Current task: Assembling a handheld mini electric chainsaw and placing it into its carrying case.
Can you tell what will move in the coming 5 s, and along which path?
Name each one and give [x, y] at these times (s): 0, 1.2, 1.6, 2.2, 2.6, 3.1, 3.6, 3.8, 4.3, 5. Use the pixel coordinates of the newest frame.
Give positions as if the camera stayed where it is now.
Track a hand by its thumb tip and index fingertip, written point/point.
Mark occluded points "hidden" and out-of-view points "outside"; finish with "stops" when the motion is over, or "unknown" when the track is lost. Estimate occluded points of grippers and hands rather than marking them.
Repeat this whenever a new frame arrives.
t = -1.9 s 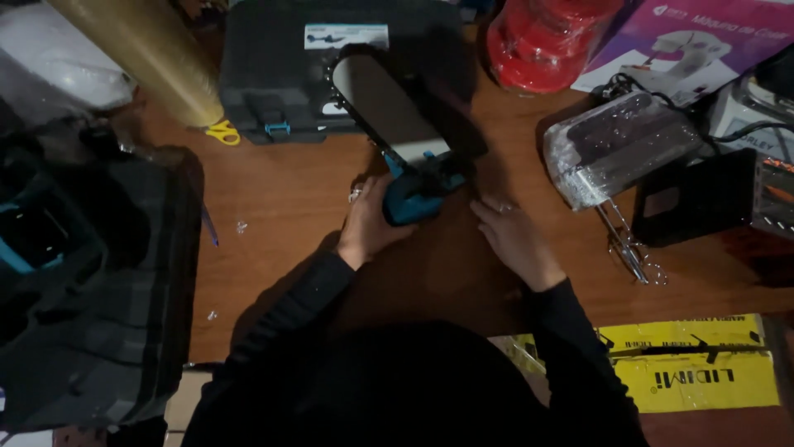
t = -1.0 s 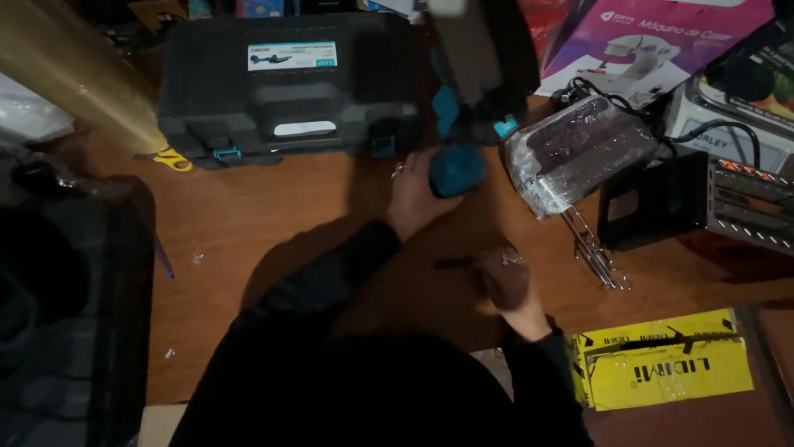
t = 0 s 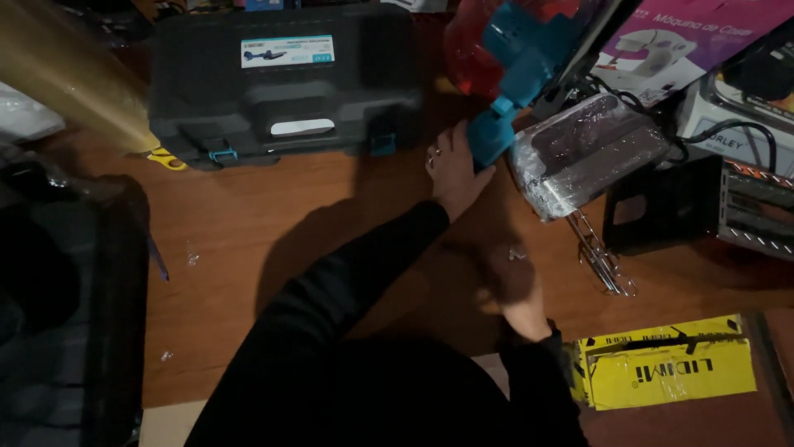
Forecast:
teal mini electric chainsaw: [527, 72] [501, 73] stops
black carrying case with teal latches: [288, 87] [288, 87] [306, 98] [307, 183] [315, 255] [307, 243] [327, 217] [319, 216] [303, 231] [299, 239]
small black-handled screwdriver: [466, 251] hidden [515, 264] hidden hidden hidden hidden hidden hidden hidden
left hand: [490, 170]/[462, 120] [232, 163]/[162, 150] [206, 153]/[188, 134] [187, 203]/[147, 183] [201, 258]/[161, 250] [184, 242]/[127, 218] [330, 243]/[270, 159] [363, 244]/[322, 182] [364, 259]/[314, 229] [368, 265]/[323, 238]
right hand: [486, 292]/[488, 267] [419, 192]/[447, 135] [419, 148]/[443, 106] [470, 205]/[490, 151] [512, 239]/[521, 198] [503, 212]/[517, 181] [490, 194]/[503, 165] [489, 199]/[498, 166] [457, 256]/[480, 197] [443, 266]/[452, 246]

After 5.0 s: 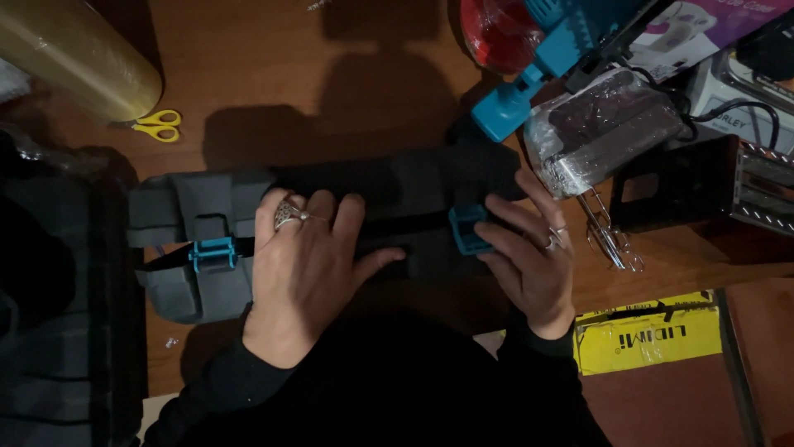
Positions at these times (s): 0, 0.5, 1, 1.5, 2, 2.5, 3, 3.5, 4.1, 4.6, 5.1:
left hand: [397, 251]/[348, 223] [400, 256]/[346, 233] [398, 251]/[344, 228] [400, 254]/[342, 234] [397, 249]/[341, 227] [399, 246]/[341, 225] [398, 251]/[343, 229] [399, 252]/[343, 229] [400, 252]/[340, 230] [381, 231]/[352, 223] [398, 239]/[349, 215]
right hand: [470, 249]/[481, 229] [476, 244]/[491, 217] [478, 199]/[490, 173] [475, 190]/[478, 179] [481, 217]/[483, 190] [467, 233]/[473, 227] [464, 238]/[480, 229] [477, 213]/[481, 164] [475, 230]/[481, 200] [472, 256]/[480, 253] [469, 275]/[484, 269]

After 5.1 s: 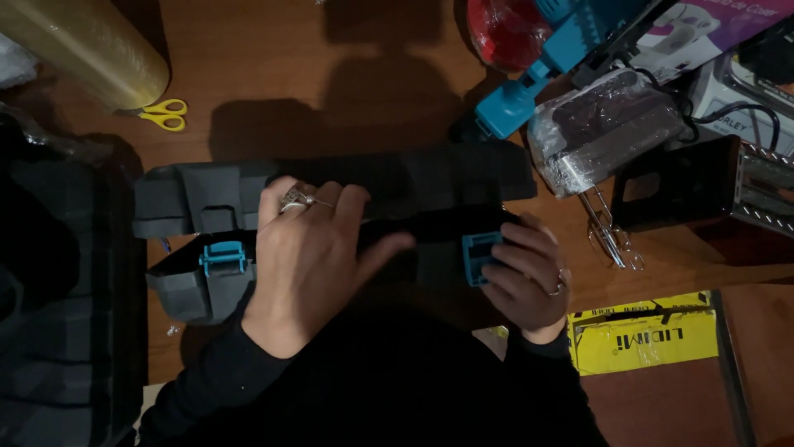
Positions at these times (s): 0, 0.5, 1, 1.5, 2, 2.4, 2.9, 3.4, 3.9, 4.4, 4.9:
black carrying case with teal latches: [341, 230] [344, 228] [338, 233] [361, 212] [359, 203] [350, 211] [359, 219] [348, 223] [345, 224] [344, 212] [347, 211]
left hand: [405, 235]/[356, 209] [396, 252]/[358, 216] [393, 249]/[349, 224] [401, 241]/[368, 203] [364, 252]/[350, 194] [181, 252]/[168, 239] [221, 247]/[231, 285] [214, 272]/[222, 237] [235, 364]/[221, 333] [251, 279]/[197, 212] [365, 226]/[377, 181]
right hand: [473, 273]/[488, 268] [474, 273]/[489, 266] [469, 272]/[485, 264] [453, 272]/[475, 257] [425, 233]/[400, 187] [421, 250]/[411, 213] [425, 259]/[425, 231] [415, 251]/[417, 230] [409, 248]/[411, 225] [412, 219]/[415, 183] [421, 206]/[406, 187]

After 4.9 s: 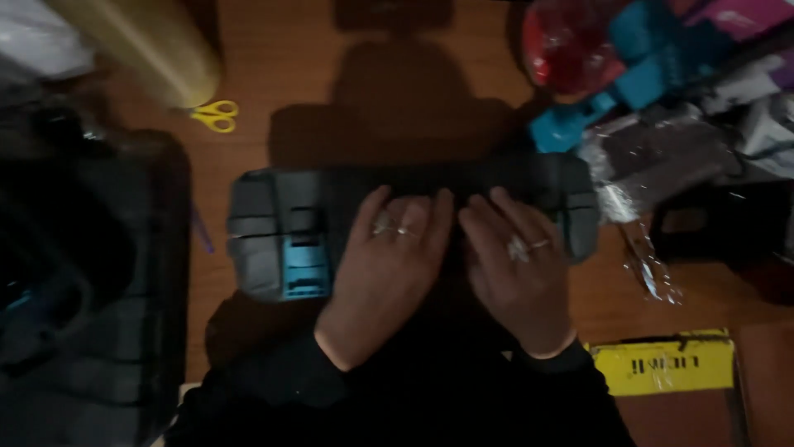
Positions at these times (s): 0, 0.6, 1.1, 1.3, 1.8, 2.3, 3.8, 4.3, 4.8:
left hand: [428, 239]/[445, 197] [448, 266]/[447, 206] [453, 267]/[443, 212] [455, 272]/[443, 216] [453, 276]/[453, 216] [451, 273]/[451, 216] [459, 265]/[456, 209] [454, 279]/[457, 213] [453, 278]/[453, 212]
right hand: [485, 225]/[475, 205] [540, 285]/[567, 243] [547, 270]/[572, 238] [555, 243]/[580, 214] [571, 215]/[590, 189] [562, 208]/[574, 180] [542, 268]/[556, 262] [572, 208]/[581, 199] [568, 206]/[572, 190]

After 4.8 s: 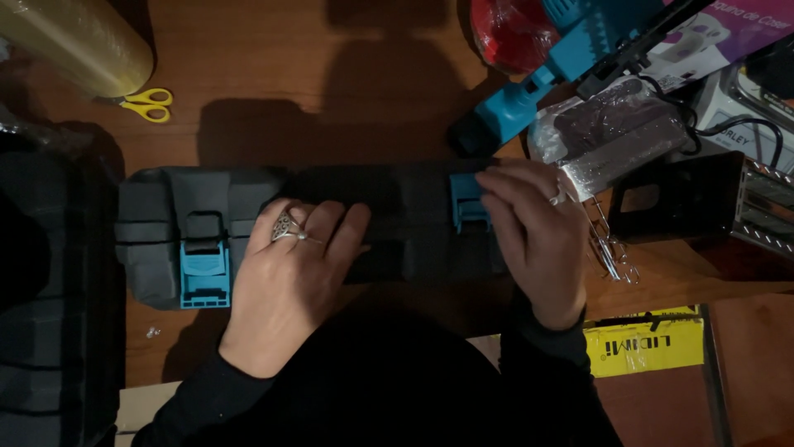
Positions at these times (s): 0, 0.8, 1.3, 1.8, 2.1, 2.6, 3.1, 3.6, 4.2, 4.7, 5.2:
black carrying case with teal latches: [323, 230] [322, 230] [322, 229] [320, 226] [320, 228] [323, 229] [321, 229] [322, 223] [326, 214] stops
left hand: [365, 274]/[360, 205] [367, 262]/[362, 205] [369, 270]/[359, 201] [365, 258]/[357, 201] [363, 269]/[358, 203] [364, 267]/[362, 204] [363, 264]/[359, 204] [359, 248]/[363, 197] [361, 226]/[359, 193] [362, 231]/[361, 189] [358, 229]/[360, 186]
right hand: [486, 191]/[487, 174] [479, 225]/[498, 197] [477, 227]/[501, 208] [475, 230]/[490, 227] [475, 232]/[484, 225] [479, 227]/[482, 213] [474, 224]/[476, 205] [471, 223]/[478, 192] [479, 214]/[483, 196] [475, 218]/[478, 208] [458, 256]/[471, 221]

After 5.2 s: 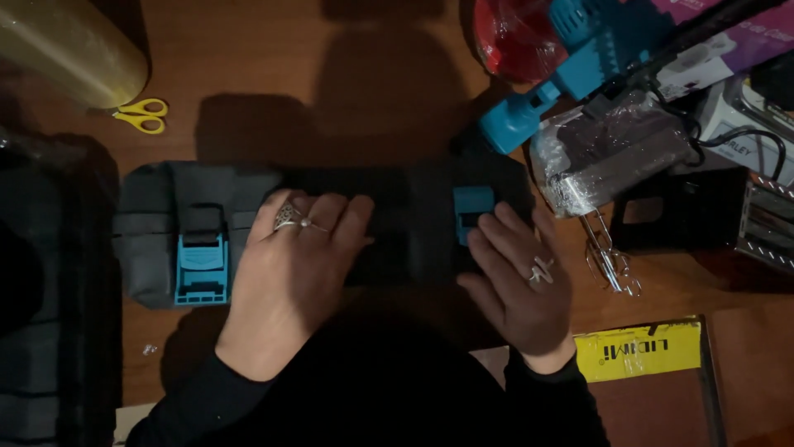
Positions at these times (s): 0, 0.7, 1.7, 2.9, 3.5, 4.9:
black carrying case with teal latches: [325, 230] [358, 221] [351, 236] [353, 228] [348, 227] [356, 239]
left hand: [363, 244]/[365, 200] [364, 236]/[371, 200] [216, 325]/[206, 303] [219, 271]/[221, 232] [212, 279]/[220, 247] [213, 232]/[162, 156]
right hand: [461, 270]/[476, 236] [431, 286]/[455, 246] [407, 247]/[413, 215] [421, 245]/[430, 223] [418, 240]/[425, 217] [509, 251]/[568, 196]

